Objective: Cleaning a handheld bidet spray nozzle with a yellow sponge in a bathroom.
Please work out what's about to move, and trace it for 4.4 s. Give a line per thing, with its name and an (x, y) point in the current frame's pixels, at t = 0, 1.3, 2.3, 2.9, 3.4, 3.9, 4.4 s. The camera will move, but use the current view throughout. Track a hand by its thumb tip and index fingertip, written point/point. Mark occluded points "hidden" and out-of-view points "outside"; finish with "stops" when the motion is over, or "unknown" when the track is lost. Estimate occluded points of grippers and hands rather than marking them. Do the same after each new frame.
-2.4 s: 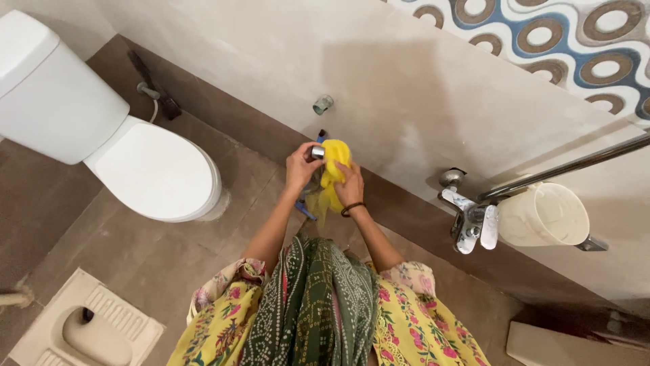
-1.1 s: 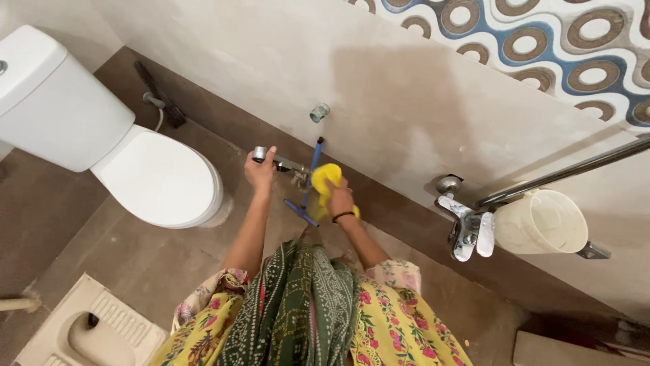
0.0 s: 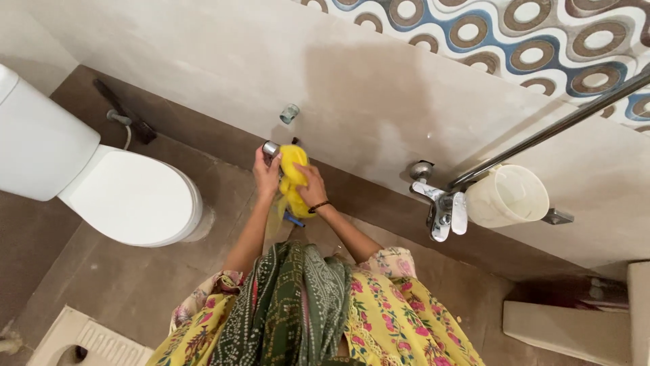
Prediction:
chrome handheld bidet sprayer: (271, 155) (249, 168) (243, 176) (245, 176) (251, 176) (258, 176) (257, 177)
yellow sponge with mesh: (294, 171) (275, 170) (264, 173) (276, 175) (280, 175) (305, 171) (313, 171)
left hand: (280, 153)/(271, 144) (252, 163)/(255, 161) (244, 169)/(249, 167) (237, 167)/(242, 171) (243, 166)/(248, 171) (247, 165)/(253, 171) (245, 167)/(247, 174)
right hand: (300, 185)/(296, 162) (285, 186)/(276, 169) (281, 192)/(266, 173) (285, 190)/(280, 170) (292, 192)/(279, 183) (312, 185)/(304, 175) (323, 183)/(311, 171)

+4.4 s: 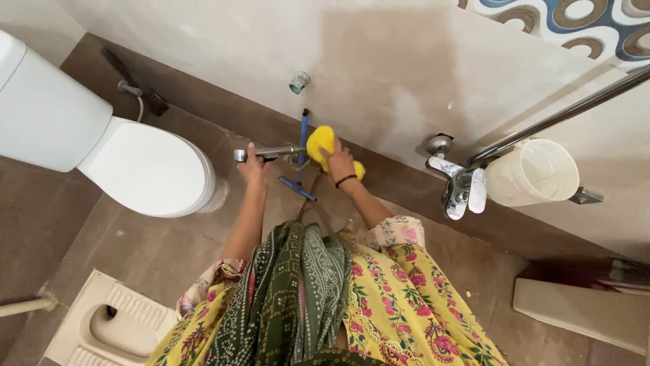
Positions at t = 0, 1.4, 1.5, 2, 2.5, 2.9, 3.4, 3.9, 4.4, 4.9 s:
chrome handheld bidet sprayer: (264, 154) (266, 156) (265, 156) (264, 155) (261, 158) (271, 154) (268, 153) (256, 154) (255, 161) (238, 174)
yellow sponge with mesh: (322, 146) (310, 151) (293, 151) (289, 149) (281, 152) (303, 156) (328, 159) (319, 170) (285, 155) (268, 163)
left hand: (251, 143)/(253, 150) (264, 163)/(254, 149) (272, 160)/(263, 150) (273, 159)/(264, 147) (270, 161)/(260, 145) (270, 161)/(261, 145) (258, 145)/(254, 144) (242, 143)/(243, 145) (243, 142)/(260, 150) (238, 155)/(258, 155)
right hand: (332, 160)/(319, 147) (317, 170)/(308, 154) (303, 169)/(291, 154) (295, 172)/(287, 154) (296, 175)/(279, 158) (309, 172)/(301, 152) (332, 174)/(328, 154) (321, 185)/(314, 167) (294, 173)/(281, 162) (281, 183)/(267, 163)

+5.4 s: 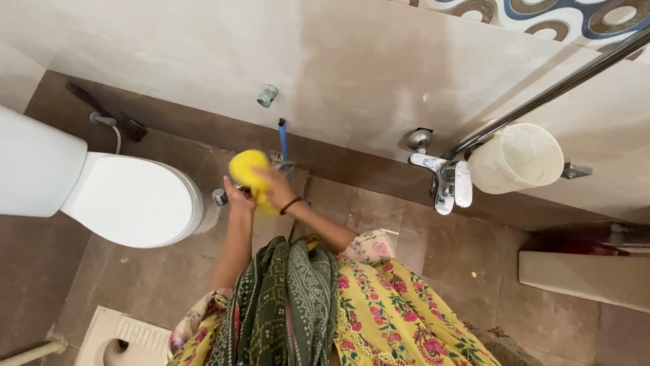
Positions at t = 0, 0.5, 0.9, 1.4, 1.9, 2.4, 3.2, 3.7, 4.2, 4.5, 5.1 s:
chrome handheld bidet sprayer: (227, 195) (232, 188) (237, 192) (235, 186) (232, 194) (222, 186) (239, 188) (234, 194) (222, 196) (228, 201) (270, 173)
yellow sponge with mesh: (251, 172) (273, 177) (292, 178) (278, 167) (249, 174) (307, 190) (290, 194) (310, 187) (273, 183) (252, 187) (314, 179)
left hand: (221, 175)/(240, 175) (208, 189)/(231, 183) (215, 189)/(237, 187) (225, 180)/(236, 178) (228, 182)/(236, 183) (209, 182)/(221, 179) (234, 181)/(236, 179) (235, 188)/(236, 186) (218, 191)/(221, 188) (234, 184)/(245, 183) (278, 173)/(274, 167)
right hand: (275, 184)/(262, 162) (277, 185)/(275, 162) (291, 171)/(287, 147) (281, 176)/(276, 153) (257, 188)/(245, 171) (298, 177)/(299, 165) (299, 173)/(300, 168) (309, 181)/(308, 169) (284, 193)/(273, 175) (268, 207)/(252, 186) (321, 181)/(315, 160)

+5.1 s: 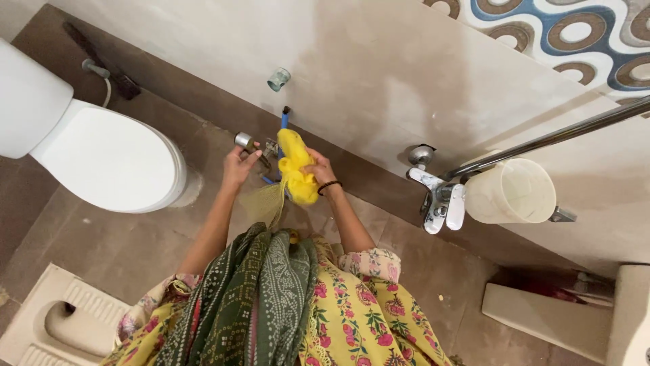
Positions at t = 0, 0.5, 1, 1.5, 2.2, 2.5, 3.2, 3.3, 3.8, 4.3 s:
chrome handheld bidet sprayer: (253, 150) (262, 154) (269, 144) (276, 149) (276, 150) (281, 144) (279, 138) (279, 144) (283, 145) (267, 144)
yellow sponge with mesh: (296, 165) (263, 128) (291, 119) (301, 140) (287, 133) (305, 153) (302, 149) (297, 143) (296, 141) (300, 165)
left hand: (260, 152)/(257, 146) (265, 154)/(261, 151) (279, 148)/(271, 142) (286, 154)/(277, 148) (284, 152)/(281, 144) (292, 147)/(285, 142) (286, 143)/(282, 141) (286, 144)/(284, 140) (289, 150)/(287, 138) (267, 133)/(271, 139)
right hand: (302, 169)/(300, 147) (273, 153)/(259, 131) (300, 147)/(293, 121) (306, 147)/(298, 131) (297, 153)/(288, 128) (310, 162)/(308, 140) (310, 171)/(302, 146) (307, 171)/(296, 146) (308, 163)/(298, 139) (309, 174)/(301, 151)

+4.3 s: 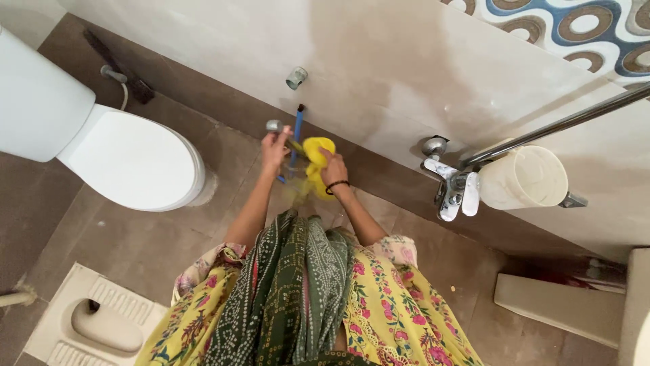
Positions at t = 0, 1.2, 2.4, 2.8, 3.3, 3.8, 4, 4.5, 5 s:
chrome handheld bidet sprayer: (286, 138) (265, 145) (286, 145) (276, 145) (255, 135) (259, 136) (263, 138) (269, 134) (265, 129)
yellow sponge with mesh: (318, 159) (311, 146) (305, 162) (305, 157) (310, 138) (290, 132) (285, 130) (295, 152) (288, 145)
left hand: (287, 128)/(290, 134) (257, 132)/(269, 139) (298, 144)/(292, 131) (289, 141)/(284, 126) (265, 136)/(258, 112) (272, 145)/(268, 118) (277, 145)/(274, 120) (283, 131)/(280, 116) (275, 120)/(278, 117)
right hand: (327, 168)/(320, 145) (316, 162)/(308, 145) (314, 173)/(305, 151) (312, 170)/(304, 147) (313, 158)/(305, 139) (300, 156)/(288, 134) (294, 152)/(280, 132) (304, 167)/(297, 142) (293, 169)/(288, 142)

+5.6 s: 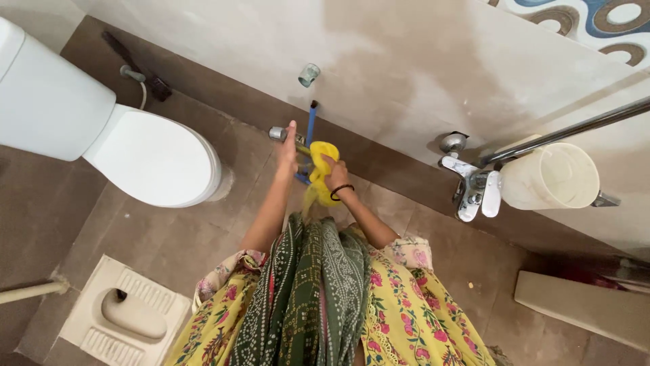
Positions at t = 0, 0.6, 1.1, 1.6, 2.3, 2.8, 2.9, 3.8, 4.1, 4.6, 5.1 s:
chrome handheld bidet sprayer: (289, 140) (283, 133) (267, 138) (263, 140) (275, 143) (278, 143) (274, 142) (285, 133) (286, 133) (265, 136) (251, 130)
yellow sponge with mesh: (323, 166) (306, 149) (295, 145) (294, 143) (311, 149) (306, 146) (302, 144) (311, 146) (315, 153) (298, 136) (280, 127)
left hand: (292, 124)/(292, 127) (297, 122)/(297, 127) (276, 121)/(291, 129) (270, 121)/(290, 125) (272, 125)/(288, 133) (287, 127)/(294, 129) (285, 126)/(296, 129) (296, 133)/(288, 126) (299, 125)/(294, 125) (269, 128)/(263, 127) (259, 126)/(256, 122)
right hand: (326, 174)/(320, 151) (313, 168)/(308, 144) (303, 168)/(291, 143) (306, 164)/(291, 145) (313, 162)/(309, 145) (310, 162)/(305, 143) (314, 163)/(304, 146) (325, 160)/(312, 140) (322, 160)/(312, 142) (313, 157)/(300, 137) (301, 151)/(286, 132)

